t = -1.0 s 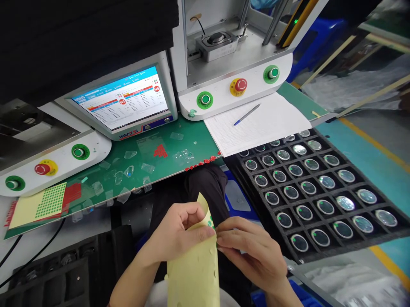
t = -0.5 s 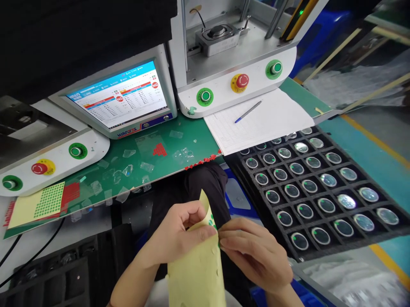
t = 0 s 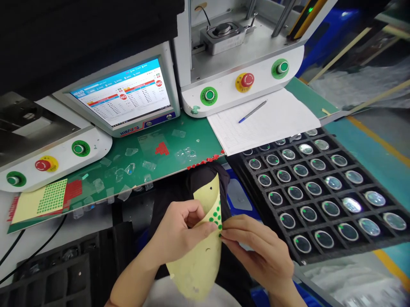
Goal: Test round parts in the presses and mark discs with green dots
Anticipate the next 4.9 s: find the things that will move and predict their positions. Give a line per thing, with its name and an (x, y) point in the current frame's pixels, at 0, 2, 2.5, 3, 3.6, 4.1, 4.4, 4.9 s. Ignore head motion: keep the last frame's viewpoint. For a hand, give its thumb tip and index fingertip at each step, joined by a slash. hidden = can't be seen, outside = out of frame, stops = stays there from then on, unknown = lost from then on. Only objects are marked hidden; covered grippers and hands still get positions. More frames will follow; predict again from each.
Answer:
yellow sheet of green dot stickers: (199, 243) (169, 221) (184, 223) (197, 224) (202, 247) (191, 251) (184, 246) (187, 254)
left hand: (218, 224)/(196, 229) (138, 230)/(152, 230) unknown

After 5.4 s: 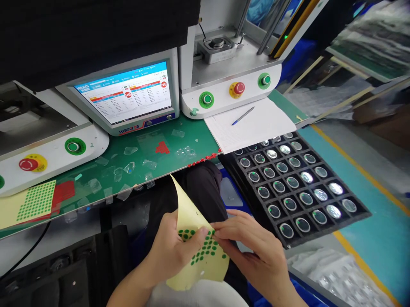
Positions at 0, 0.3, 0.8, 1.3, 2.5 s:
yellow sheet of green dot stickers: (197, 237) (196, 238) (196, 236) (195, 233) (195, 229)
left hand: (212, 230)/(204, 236) (213, 234)/(203, 238) (210, 230)/(205, 243) (209, 230)/(206, 243) (208, 235)/(213, 245)

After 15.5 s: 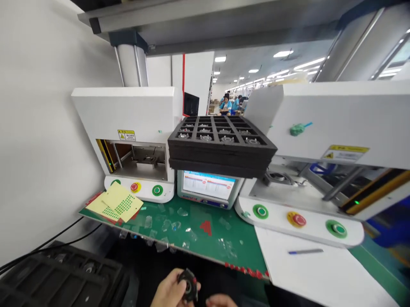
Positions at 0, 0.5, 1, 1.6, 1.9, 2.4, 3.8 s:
round black and silver part: hidden (200, 280) (203, 272) (205, 276) (206, 280) (209, 275) (183, 256)

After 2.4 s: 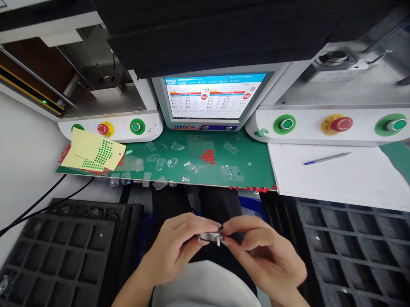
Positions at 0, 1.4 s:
round black and silver part: (212, 235) (176, 209)
left hand: (208, 241)/(223, 231) (174, 209)/(178, 204)
right hand: (228, 238)/(242, 256) (229, 169)/(226, 156)

